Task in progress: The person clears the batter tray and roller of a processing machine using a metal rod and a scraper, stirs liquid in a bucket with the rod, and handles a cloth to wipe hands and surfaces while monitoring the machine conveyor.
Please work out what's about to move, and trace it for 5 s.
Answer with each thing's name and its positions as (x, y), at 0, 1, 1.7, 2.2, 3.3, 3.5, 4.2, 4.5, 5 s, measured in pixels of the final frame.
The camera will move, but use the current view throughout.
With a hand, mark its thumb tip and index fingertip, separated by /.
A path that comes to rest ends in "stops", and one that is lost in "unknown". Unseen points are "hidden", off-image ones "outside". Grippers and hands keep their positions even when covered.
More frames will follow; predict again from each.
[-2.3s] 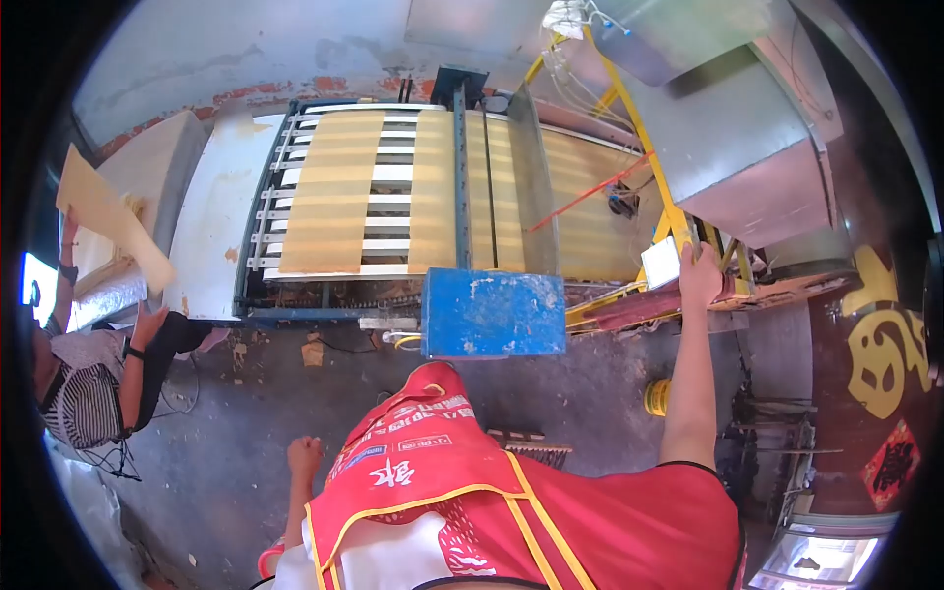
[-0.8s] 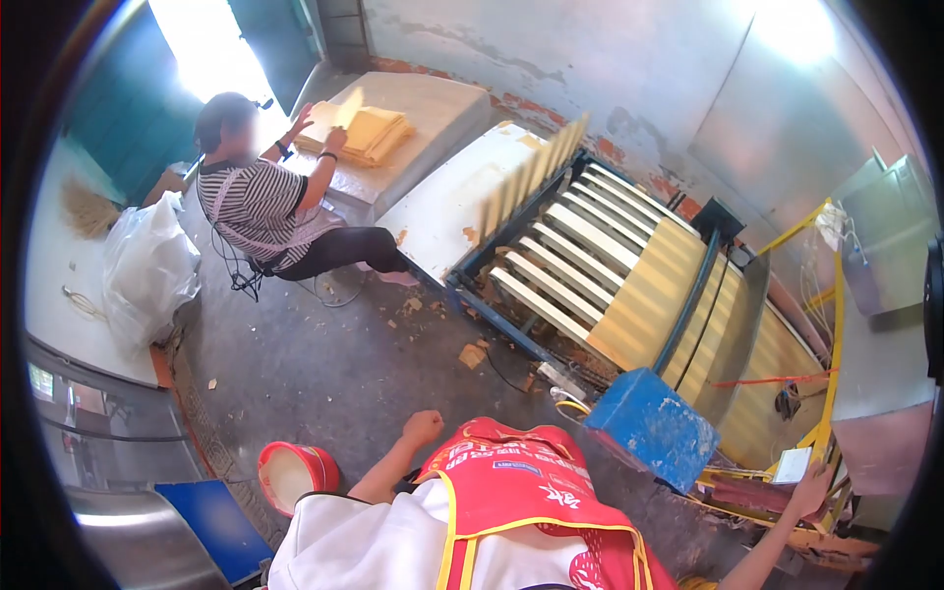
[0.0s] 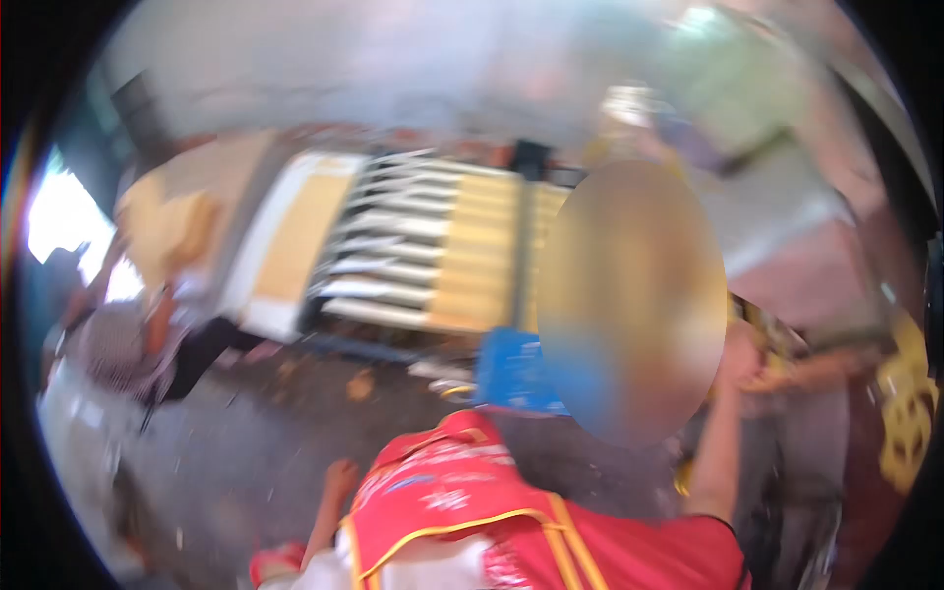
left hand: (355, 468)/(353, 471) (338, 439)/(333, 439) (375, 446)/(374, 443) (414, 469)/(411, 466) (446, 496)/(442, 496) (443, 481)/(440, 480) (467, 458)/(467, 455) (500, 464)/(490, 465) (619, 421)/(618, 395)
right hand: (731, 329)/(733, 326) (729, 325)/(740, 331) (727, 326)/(741, 333) (722, 338)/(741, 329) (722, 342)/(743, 320) (720, 342)/(742, 321) (727, 339)/(747, 321) (725, 340)/(746, 320) (762, 388)/(774, 365)

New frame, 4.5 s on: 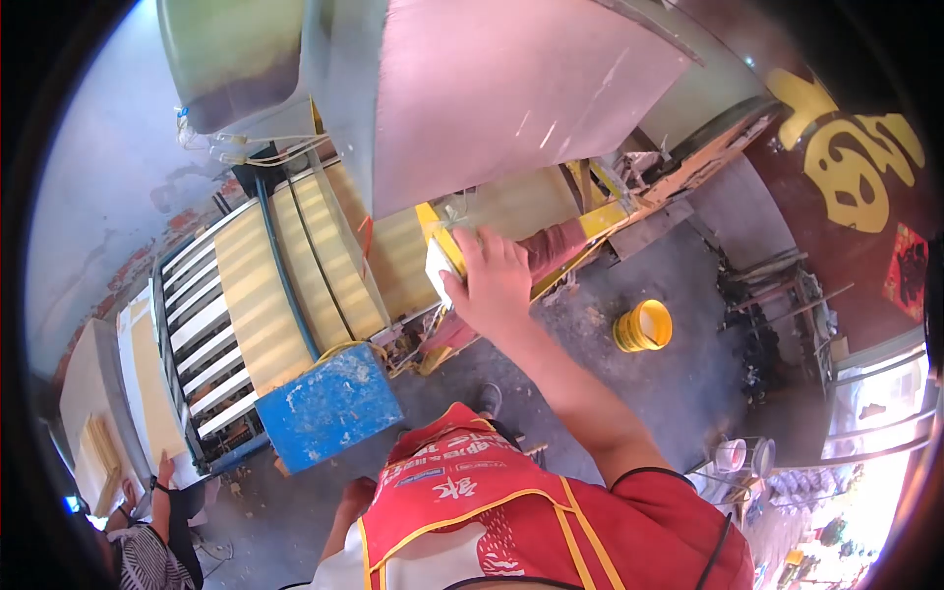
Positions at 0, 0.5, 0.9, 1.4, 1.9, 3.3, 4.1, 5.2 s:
left hand: (379, 487)/(375, 490) (443, 395)/(423, 370) (495, 324)/(457, 309) (497, 338)/(494, 335) (555, 344)/(559, 324) (542, 268)/(533, 258) (549, 271)/(535, 252) (548, 274)/(536, 247)
right hand: (448, 273)/(460, 229) (551, 305)/(552, 262) (620, 278)/(614, 252) (615, 268)/(609, 245) (539, 240)/(529, 230) (533, 228)/(535, 224) (543, 229)/(536, 219) (544, 226)/(542, 220)

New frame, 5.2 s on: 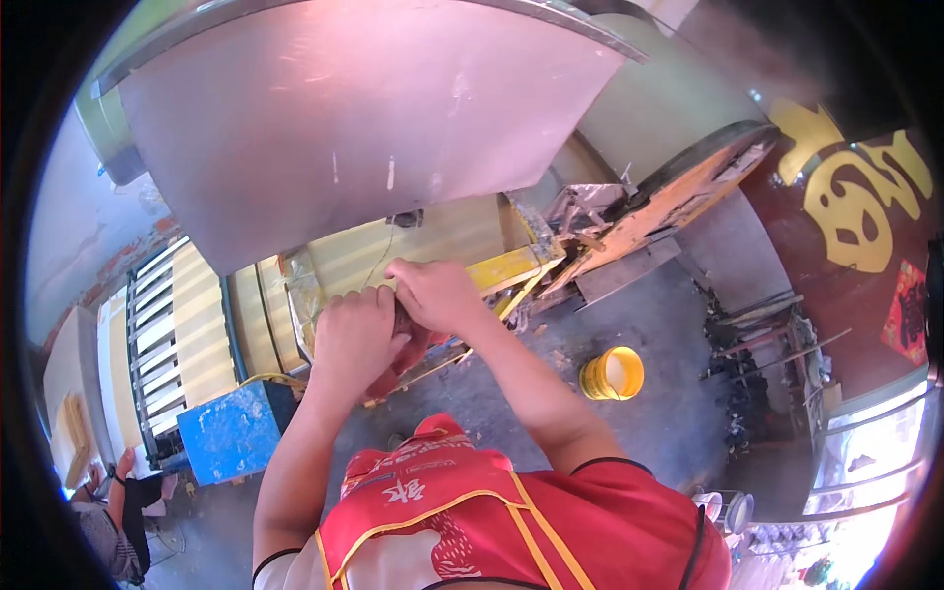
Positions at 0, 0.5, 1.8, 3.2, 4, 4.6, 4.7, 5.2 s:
left hand: (400, 340)/(381, 309) (399, 341)/(387, 283) (387, 324)/(375, 306) (355, 369)/(286, 333) (403, 346)/(354, 313) (458, 269)/(439, 250) (461, 264)/(443, 250) (454, 264)/(439, 260)
right hand: (397, 283)/(399, 275) (395, 280)/(396, 273) (397, 279)/(387, 276) (396, 282)/(400, 275) (421, 290)/(421, 279) (594, 299)/(593, 292) (598, 299)/(597, 292) (579, 326)/(575, 322)

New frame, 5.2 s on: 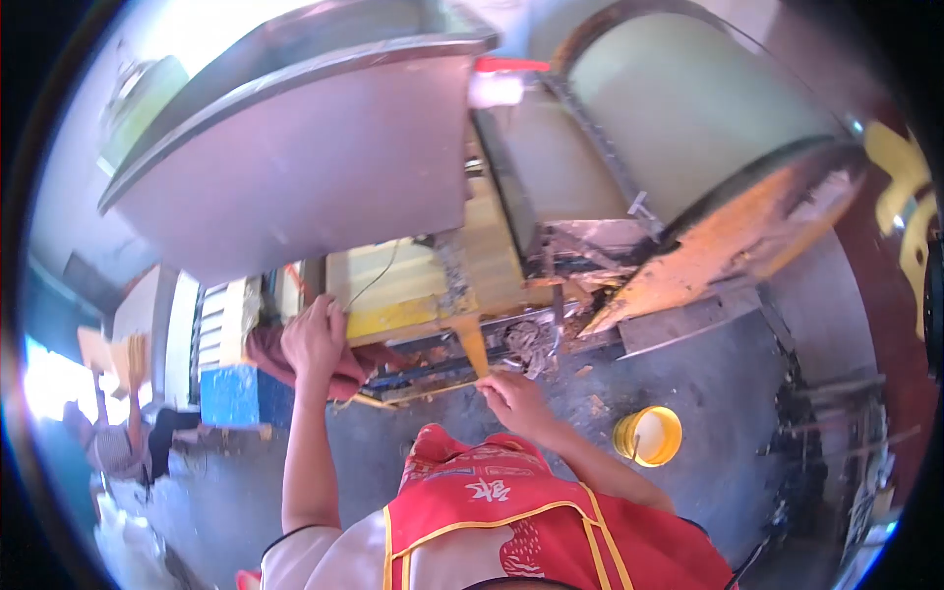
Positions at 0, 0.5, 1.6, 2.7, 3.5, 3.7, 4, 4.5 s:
left hand: (336, 308)/(330, 302) (345, 345)/(330, 322) (340, 487)/(339, 482) (336, 444)/(334, 433) (304, 357)/(304, 356) (342, 376)/(337, 367) (337, 388)/(330, 385) (328, 411)/(320, 415)
right hand: (485, 393)/(482, 387) (412, 385)/(407, 383) (326, 306)/(332, 301) (334, 308)/(345, 306) (335, 312)/(345, 310) (335, 312)/(345, 310) (329, 311)/(341, 309) (327, 309)/(336, 305)

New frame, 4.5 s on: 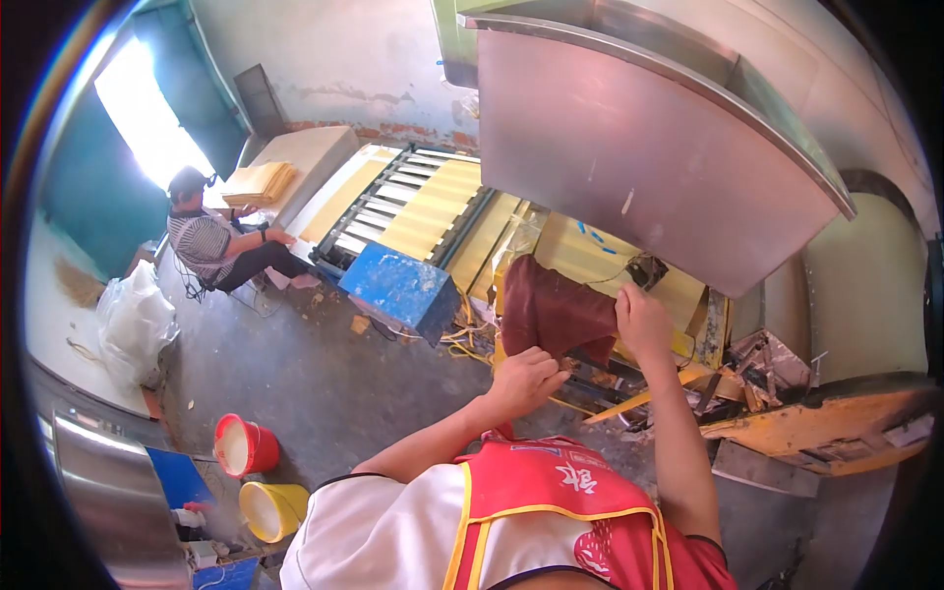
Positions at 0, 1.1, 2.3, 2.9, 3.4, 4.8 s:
left hand: (563, 376)/(552, 374) (526, 408)/(525, 405) (526, 465)/(526, 462) (469, 480)/(464, 482) (446, 505)/(447, 499) (460, 442)/(457, 442)
right hand: (622, 293)/(625, 294) (623, 297)/(627, 304) (624, 308)/(627, 313) (615, 301)/(621, 303) (614, 300)/(614, 295) (617, 300)/(621, 303)

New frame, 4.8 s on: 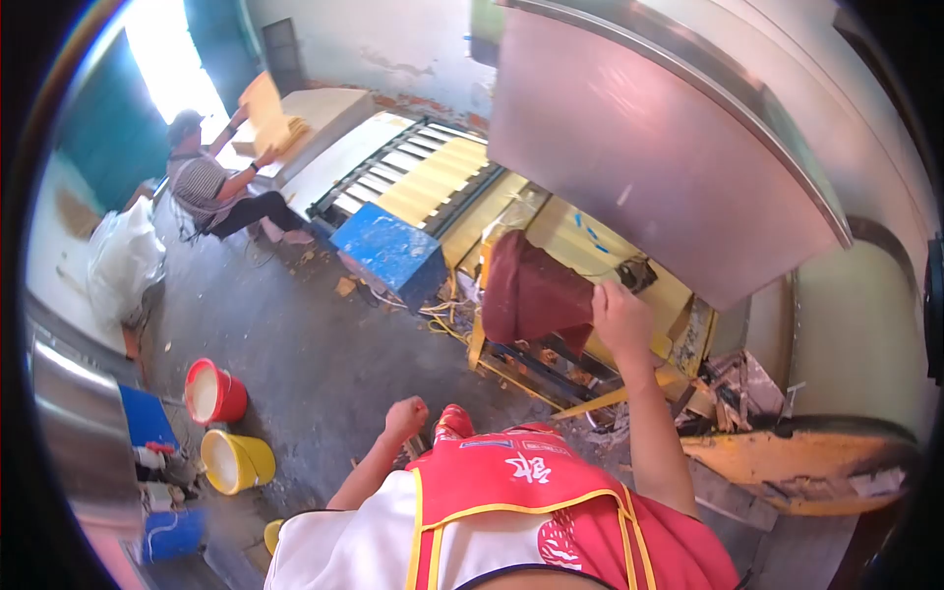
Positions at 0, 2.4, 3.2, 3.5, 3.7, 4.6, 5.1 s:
maroon cloth: (531, 295) (531, 295) (531, 295) (531, 295) (531, 295) (549, 324) (540, 363)
left hand: (425, 412)/(422, 412) (475, 517)/(463, 502) (582, 311)/(594, 289) (510, 330)/(509, 316) (492, 308)/(484, 289) (491, 352)/(503, 332) (554, 346)/(567, 307)
right hand: (600, 288)/(604, 292) (604, 292)/(606, 299) (603, 288)/(607, 297) (607, 308)/(612, 295) (554, 350)/(561, 336) (639, 307)/(624, 285) (544, 281)/(533, 276)

